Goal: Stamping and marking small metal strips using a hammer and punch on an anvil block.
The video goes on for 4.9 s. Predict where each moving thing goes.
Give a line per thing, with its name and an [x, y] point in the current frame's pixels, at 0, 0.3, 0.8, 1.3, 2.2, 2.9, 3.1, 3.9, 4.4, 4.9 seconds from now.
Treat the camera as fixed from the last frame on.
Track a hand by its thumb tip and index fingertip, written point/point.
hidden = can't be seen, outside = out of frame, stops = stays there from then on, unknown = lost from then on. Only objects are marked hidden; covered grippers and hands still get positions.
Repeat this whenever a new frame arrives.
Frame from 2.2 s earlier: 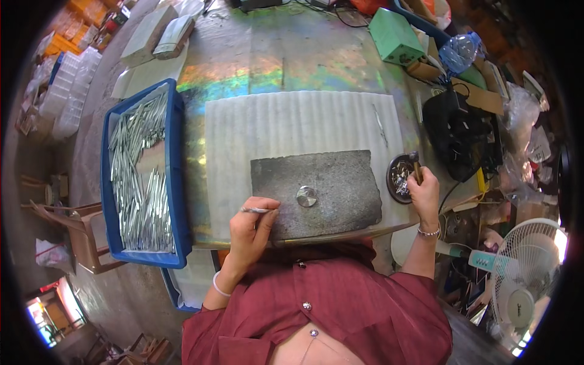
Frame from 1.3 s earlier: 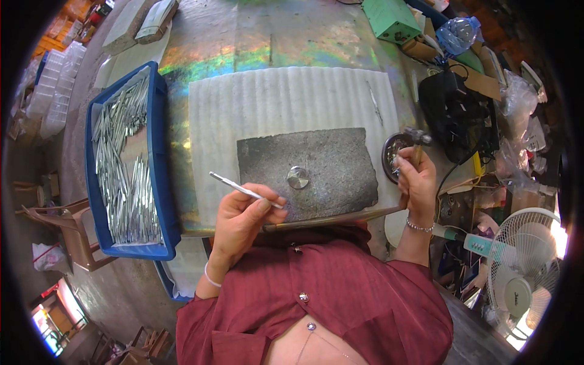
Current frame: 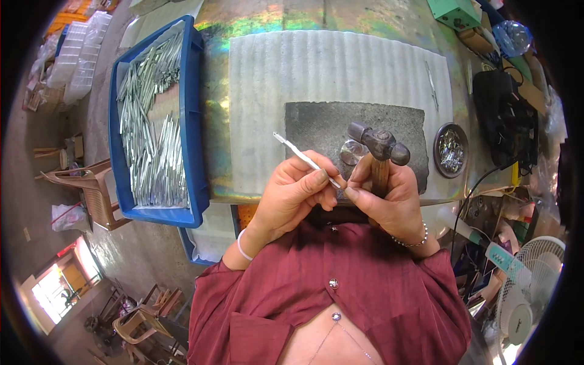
ball-peen hammer with wooden handle: [380, 162] [381, 164] [384, 158] [381, 146] [412, 151] [410, 149] [410, 149] [416, 167] [421, 185] [373, 218]
slim silver metal strip: [308, 161] [300, 165] [286, 159] [300, 149] [320, 149] [317, 145] [318, 145] [323, 146] [363, 174] hidden
left hand: [318, 170]/[329, 169] [323, 178]/[330, 174] [299, 168]/[309, 167] [328, 161]/[331, 157] [343, 156]/[345, 153] [342, 155]/[343, 152] unknown
right hand: [349, 191]/[357, 177] [351, 194]/[354, 178] [365, 179]/[370, 152] [372, 160]/[374, 133] [387, 167]/[386, 154] stops

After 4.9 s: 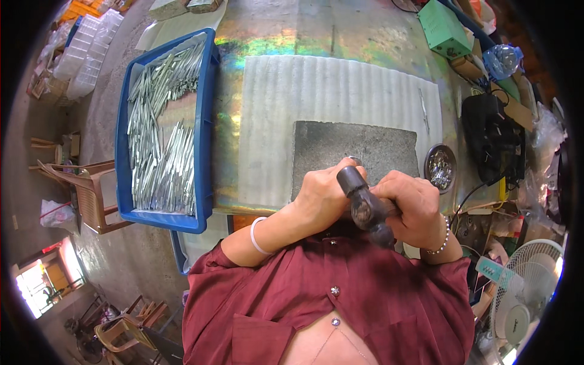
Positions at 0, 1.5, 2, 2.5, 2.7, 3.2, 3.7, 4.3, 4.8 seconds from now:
ball-peen hammer with wooden handle: [380, 207] [415, 207] [487, 271] [408, 202] [443, 191] [388, 158] stops
slim silver metal strip: hidden [359, 182] [361, 184] [357, 180] [324, 151] [327, 139] [334, 151] [353, 152] [359, 171]
slim silver metal strip: [424, 109] [424, 109] [424, 109] [424, 109] [424, 109] [424, 109] [423, 108] [405, 157] [376, 166]
left hand: [356, 189]/[359, 179] [347, 180]/[357, 174] [351, 184]/[357, 175] [349, 180]/[355, 175] [352, 168]/[353, 171] [341, 145]/[351, 157] [344, 159]/[350, 153] [352, 166]/[360, 153] [353, 181]/[355, 171]
right hand: [373, 206]/[377, 196] [410, 232]/[416, 195] [431, 252]/[443, 215] [423, 247]/[427, 214] [429, 217]/[437, 181] [398, 185]/[398, 157] [425, 104]/[429, 92] [408, 156]/[396, 154] [367, 175]/[372, 165]

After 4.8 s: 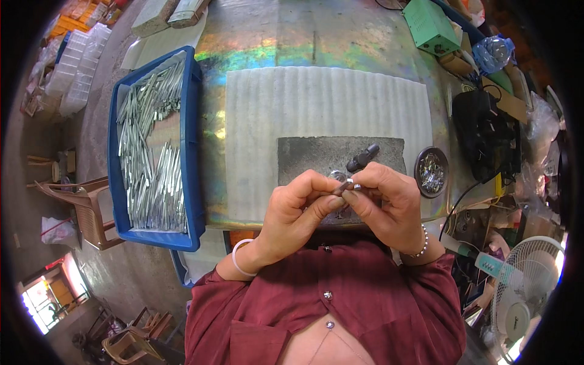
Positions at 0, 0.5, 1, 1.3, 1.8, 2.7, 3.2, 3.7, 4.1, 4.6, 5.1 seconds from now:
slim silver metal strip: [341, 189] [350, 195] [341, 214] [344, 205] [345, 213] [352, 216] [310, 168] [351, 192] [338, 225] [332, 223] [331, 216]
slim silver metal strip: [356, 187] [359, 191] [339, 209] [343, 209] [347, 214] [356, 215] [420, 122] [411, 114] stops
left hand: [336, 199]/[338, 189] [341, 207]/[344, 196] [349, 197]/[343, 196] [359, 190]/[347, 195] [361, 199]/[349, 205] [367, 205]/[357, 208] [312, 166]/[314, 159] [329, 181]/[329, 182] [334, 238]/[331, 234] [330, 233]/[334, 231] [331, 226]/[338, 222]
right hand: [349, 195]/[353, 184] [351, 200]/[356, 191] [357, 171]/[363, 180] [354, 157]/[362, 170] [358, 167]/[363, 181] [369, 173]/[372, 185] [416, 95]/[417, 99] [360, 210]/[355, 185] [340, 213]/[334, 212] [331, 202]/[334, 207] [329, 196]/[330, 202]

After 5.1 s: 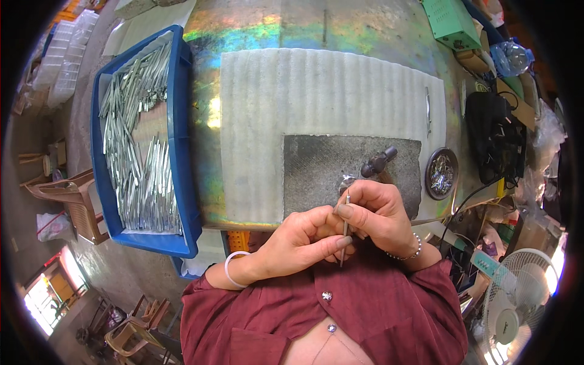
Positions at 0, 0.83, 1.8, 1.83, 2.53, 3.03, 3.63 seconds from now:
slim silver metal strip: [345, 228] [346, 228] [341, 231] [342, 227] [341, 192] [338, 201] [329, 215]
left hand: [344, 239]/[350, 233] [350, 243]/[350, 233] [346, 243]/[340, 235] [346, 243]/[339, 235] [344, 210]/[340, 207] [337, 217]/[346, 211] [335, 224]/[320, 223]
right hand: [344, 208]/[344, 213] [348, 204]/[338, 210] [344, 198]/[335, 204] [344, 198]/[334, 204] [338, 168]/[335, 172] [335, 175]/[330, 181] [334, 181]/[325, 186]

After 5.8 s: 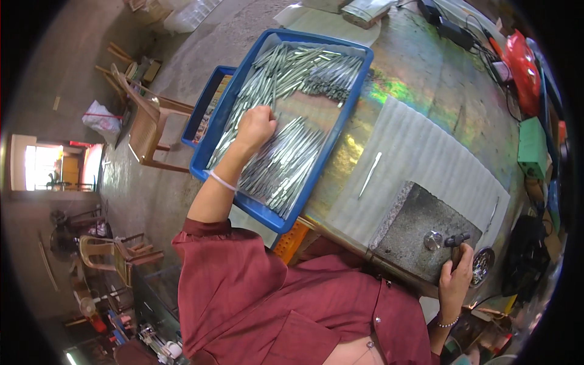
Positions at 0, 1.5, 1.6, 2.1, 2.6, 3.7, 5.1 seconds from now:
ball-peen hammer with wooden handle: [456, 253] [461, 260] [462, 263] [489, 266] [487, 265] [466, 265] [458, 259]
slim silver metal strip: hidden [425, 257] [429, 253] [410, 228] [398, 229] [424, 230] [420, 228]
left hand: [274, 121]/[270, 119] [427, 271]/[438, 261] [425, 260]/[434, 254] [411, 234]/[417, 228] [405, 234]/[411, 229] [430, 251]/[435, 250] [430, 249]/[433, 244]
right hand: [455, 263]/[464, 244] [445, 258]/[445, 256] [451, 259]/[449, 256] [481, 269]/[486, 267] [483, 268]/[484, 270] [447, 268]/[450, 261] [433, 263]/[440, 255]

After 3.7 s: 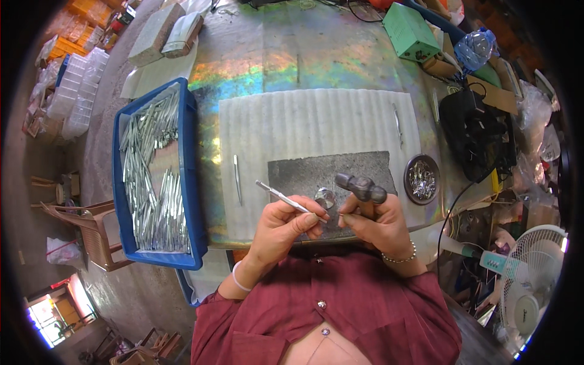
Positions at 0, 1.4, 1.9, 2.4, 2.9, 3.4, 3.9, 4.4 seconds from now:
ball-peen hammer with wooden handle: [366, 204] [353, 205] [339, 210] [334, 204] [368, 200] stops
slim silver metal strip: [291, 202] [287, 203] [277, 201] [269, 200] [283, 191] [297, 196] stops
left hand: [313, 216]/[320, 211] [311, 214]/[314, 207] [284, 206]/[288, 205] [282, 205]/[285, 203] [307, 201]/[308, 197] [319, 202]/[321, 199] stops
right hand: [350, 218]/[348, 210] [331, 223]/[331, 212] [326, 220]/[329, 197] [332, 209]/[336, 186] [353, 211]/[352, 196] stops

